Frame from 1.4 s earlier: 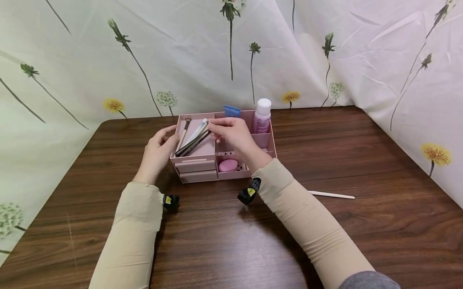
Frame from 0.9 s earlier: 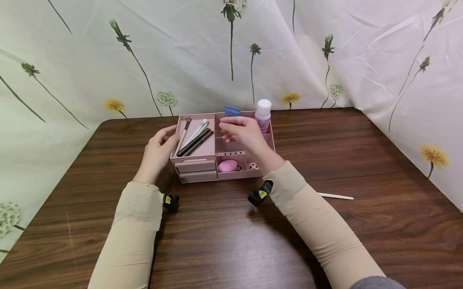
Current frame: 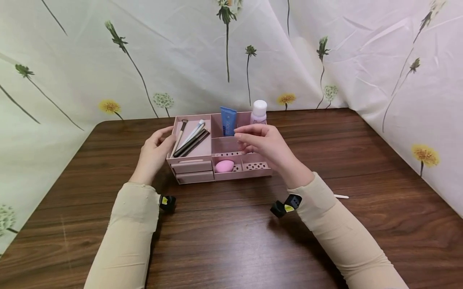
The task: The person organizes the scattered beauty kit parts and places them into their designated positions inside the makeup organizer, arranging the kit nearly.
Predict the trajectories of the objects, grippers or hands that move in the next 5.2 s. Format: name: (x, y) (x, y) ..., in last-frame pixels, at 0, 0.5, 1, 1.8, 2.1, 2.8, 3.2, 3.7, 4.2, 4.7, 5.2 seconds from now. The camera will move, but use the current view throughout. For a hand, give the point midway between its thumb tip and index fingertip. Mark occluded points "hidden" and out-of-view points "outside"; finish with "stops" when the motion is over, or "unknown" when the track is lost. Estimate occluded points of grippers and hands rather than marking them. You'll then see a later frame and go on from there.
white-handled makeup brush: (339, 196) (339, 196) (339, 196) (339, 196) (339, 196) (339, 196) (319, 193) (319, 190) (313, 184) (296, 171) (281, 165)
right hand: (228, 135) (243, 142) (256, 154) (281, 165) (289, 167) (293, 183) (297, 190) (301, 191) (293, 181) (277, 160) (266, 150)

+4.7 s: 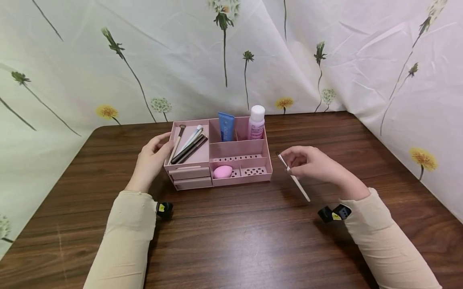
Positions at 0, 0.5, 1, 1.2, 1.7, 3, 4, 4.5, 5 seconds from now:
white-handled makeup brush: (294, 177) (279, 172) (264, 168) (256, 168) (237, 159) (192, 132) (187, 137) (187, 137) (185, 144)
right hand: (276, 165) (264, 155) (249, 151) (242, 148) (228, 137) (195, 111) (188, 118) stops

